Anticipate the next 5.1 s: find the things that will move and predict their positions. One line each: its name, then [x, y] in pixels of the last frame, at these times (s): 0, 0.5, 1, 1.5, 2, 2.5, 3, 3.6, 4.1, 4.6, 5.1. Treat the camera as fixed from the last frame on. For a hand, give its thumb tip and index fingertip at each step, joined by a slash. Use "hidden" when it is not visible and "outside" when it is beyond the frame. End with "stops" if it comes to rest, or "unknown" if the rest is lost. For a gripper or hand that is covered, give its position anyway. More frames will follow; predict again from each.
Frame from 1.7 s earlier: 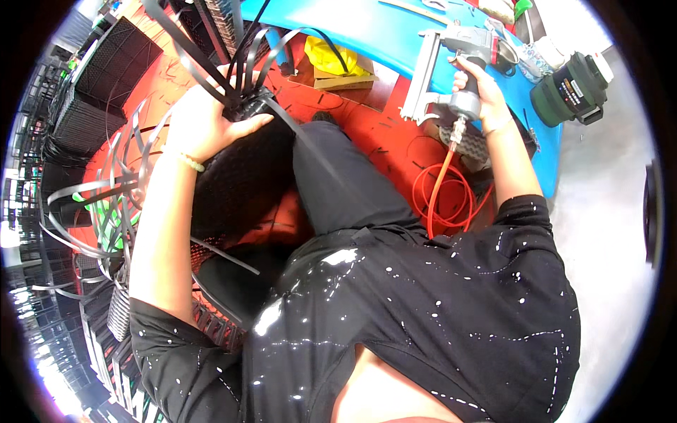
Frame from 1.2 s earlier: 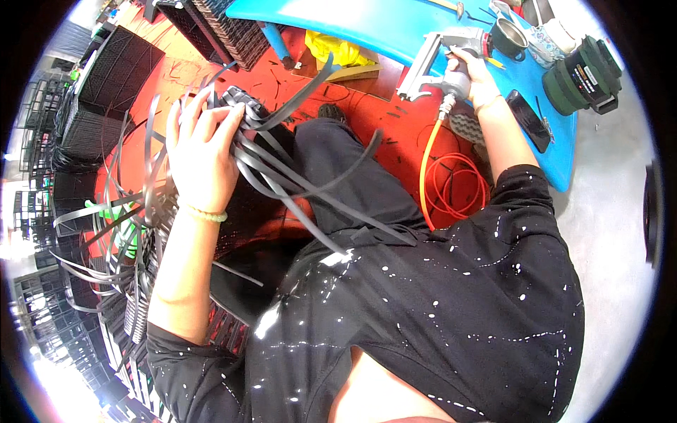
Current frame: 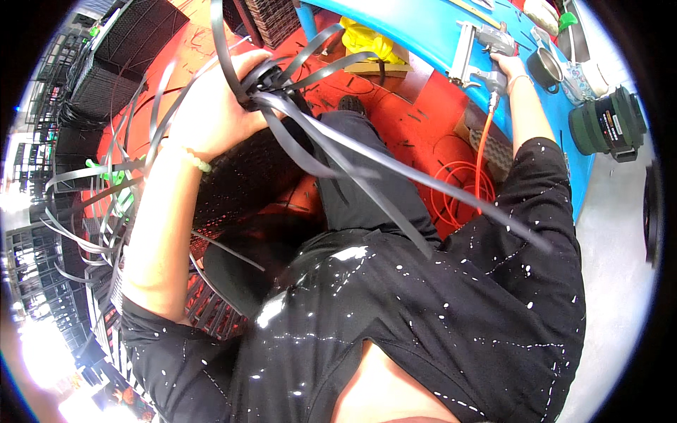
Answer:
black woven basket with loose strips: [245, 164] [252, 156] [250, 150] [266, 146] [274, 164] [270, 158] [263, 154] [261, 154] [257, 156] [262, 150] [262, 143]
yellow-handled snips: [524, 92] [524, 92] [524, 92] [524, 92] [524, 92] [524, 92] [524, 92] [517, 98] [516, 91] [533, 72] [420, 157]
left hand: [271, 100]/[264, 48] [274, 63]/[257, 59] [270, 50]/[264, 61] [270, 52]/[268, 58] [266, 69]/[274, 75] [257, 68]/[265, 70] [270, 65]/[278, 72] [275, 58]/[282, 70] [256, 54]/[265, 58] stops
right hand: [491, 54]/[498, 57] [426, 43]/[423, 27] [309, 124]/[300, 95] [322, 128]/[315, 103] [455, 73]/[453, 64] [510, 98]/[518, 104] [542, 109]/[545, 108] [515, 103]/[527, 101] [519, 95]/[524, 97] [531, 71]/[517, 69] [443, 168]/[435, 194]

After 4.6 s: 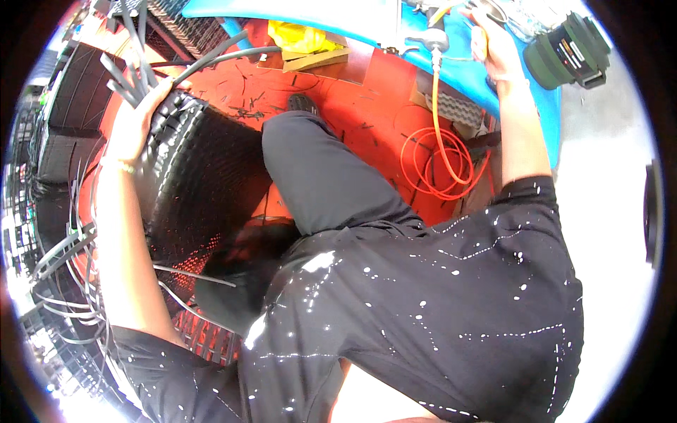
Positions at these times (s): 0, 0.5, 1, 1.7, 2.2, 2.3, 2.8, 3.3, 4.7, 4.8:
yellow-handled snips: [465, 16] [325, 161] [301, 188] [235, 147] [174, 133] [171, 132] [162, 77] [236, 81] [193, 113] [201, 104]
left hand: [163, 85]/[174, 87] [168, 82]/[178, 82] [170, 78]/[186, 84] [170, 78]/[175, 79] [166, 72]/[174, 73] [163, 66]/[174, 70] [170, 64]/[181, 63] [171, 75]/[184, 74] [168, 60]/[186, 69] [169, 58]/[185, 63]
right hand: [471, 16]/[455, 16] [377, 150]/[375, 179] [340, 225]/[296, 251] [276, 160]/[280, 134] [240, 102]/[274, 66] [236, 102]/[272, 64] [224, 66]/[247, 41] [275, 82]/[262, 60] [260, 81]/[292, 61] [263, 77]/[295, 59]

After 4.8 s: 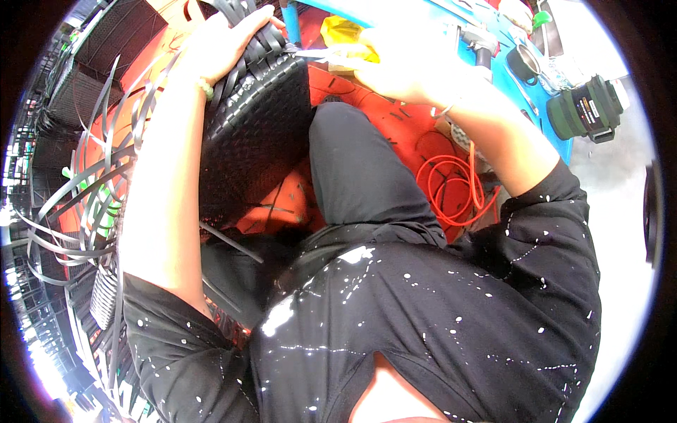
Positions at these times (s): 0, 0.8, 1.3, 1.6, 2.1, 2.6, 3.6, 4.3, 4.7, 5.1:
black woven basket with loose strips: [252, 127] [245, 136] [249, 133] [249, 132] [248, 132] [250, 131] [249, 151] [255, 151] [256, 141] [257, 139]
yellow-handled snips: [334, 55] [327, 63] [342, 54] [340, 55] [326, 48] [358, 32] [355, 58] [386, 57] [398, 38] [506, 53]
left hand: [268, 11]/[275, 24] [262, 58]/[262, 40] [274, 52]/[267, 40] [273, 52]/[270, 39] [275, 53]/[272, 42] [272, 53]/[272, 46] [245, 42]/[252, 49] [291, 87]/[276, 49] [283, 58]/[282, 52] [271, 46]/[280, 51]
right hand: [354, 64]/[383, 60] [321, 83]/[344, 84] [359, 65]/[383, 64] [359, 65]/[383, 64] [334, 62]/[364, 62] [362, 51]/[373, 44] [354, 75]/[369, 63] [377, 75]/[385, 50] [393, 60]/[393, 23] [486, 51]/[496, 49]

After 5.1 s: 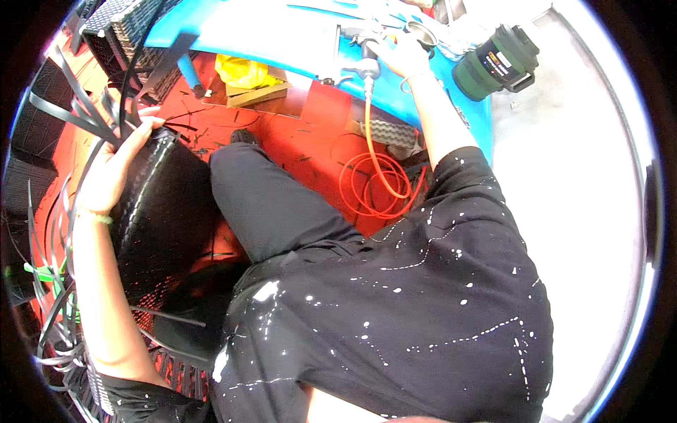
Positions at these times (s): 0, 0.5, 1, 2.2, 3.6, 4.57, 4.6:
yellow-handled snips: [387, 38] [386, 36] [404, 72] stops
left hand: [145, 126]/[157, 123] [144, 137]/[157, 129] [149, 130]/[161, 126] [144, 128]/[156, 123] [159, 126]/[169, 121] [137, 125]/[151, 123] [136, 126]/[150, 123]
right hand: [370, 42]/[384, 35] [368, 40]/[379, 25] [184, 143]/[172, 139] [168, 143]/[168, 137] [180, 131]/[190, 149] [181, 120]/[163, 129] [180, 124]/[161, 131]

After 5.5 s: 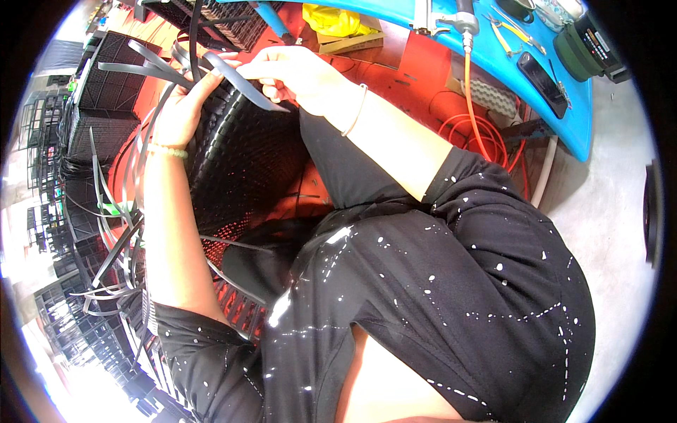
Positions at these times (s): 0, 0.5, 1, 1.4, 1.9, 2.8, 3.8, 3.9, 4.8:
yellow-handled snips: [506, 31] [506, 31] [506, 31] [506, 31] [506, 31] [504, 26] [290, 41] [273, 60] [231, 98]
left hand: [219, 72]/[232, 63] [221, 69]/[234, 61] [224, 67]/[236, 63] [227, 66]/[240, 61] [218, 78]/[231, 73] [227, 80]/[241, 75] [216, 74]/[231, 68] [217, 73]/[231, 65] [220, 69]/[236, 63]
right hand: [243, 72]/[250, 78] [244, 71]/[255, 77] [252, 51]/[254, 78] [248, 89]/[261, 78] [309, 69]/[318, 75] [495, 31]/[520, 25] [344, 62]/[341, 21] [326, 85]/[318, 39] [281, 90]/[302, 60]

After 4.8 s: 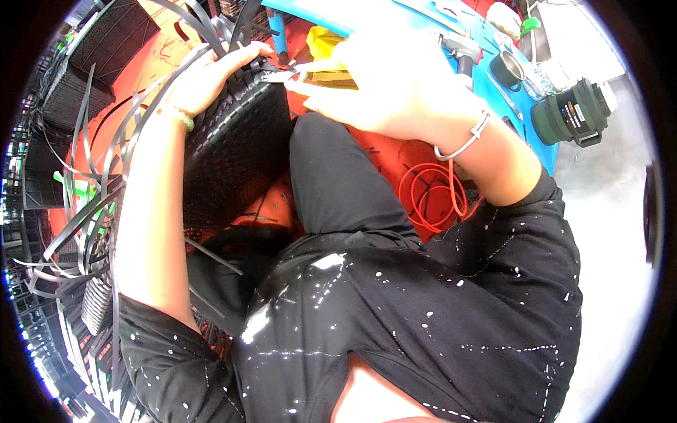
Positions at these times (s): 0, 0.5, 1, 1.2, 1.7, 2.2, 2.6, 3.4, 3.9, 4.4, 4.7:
black woven basket with loose strips: [235, 143] [236, 141] [234, 139] [240, 136] [247, 134] [252, 129] [246, 131] [231, 140] [235, 141] [233, 143] [234, 150]
yellow-handled snips: [299, 76] [297, 69] [287, 70] [287, 71] [277, 75] [277, 70] [276, 69] [262, 67] [265, 65] [315, 34] [330, 42]
left hand: [255, 49]/[267, 52] [259, 48]/[271, 52] [259, 52]/[266, 52] [264, 49]/[271, 48] [271, 47]/[275, 50] [270, 41]/[271, 39] [265, 42]/[270, 43] [256, 43]/[264, 48] [257, 50]/[267, 52] [252, 52]/[247, 51] [226, 67]/[212, 45]
right hand: [323, 93]/[349, 73] [321, 76]/[366, 59] [313, 72]/[355, 49] [313, 69]/[353, 49] [298, 66]/[321, 35] [309, 76]/[355, 56] [300, 73]/[349, 53] [306, 71]/[328, 43] [320, 56]/[306, 19] [274, 65]/[295, 34] [265, 62]/[280, 45]

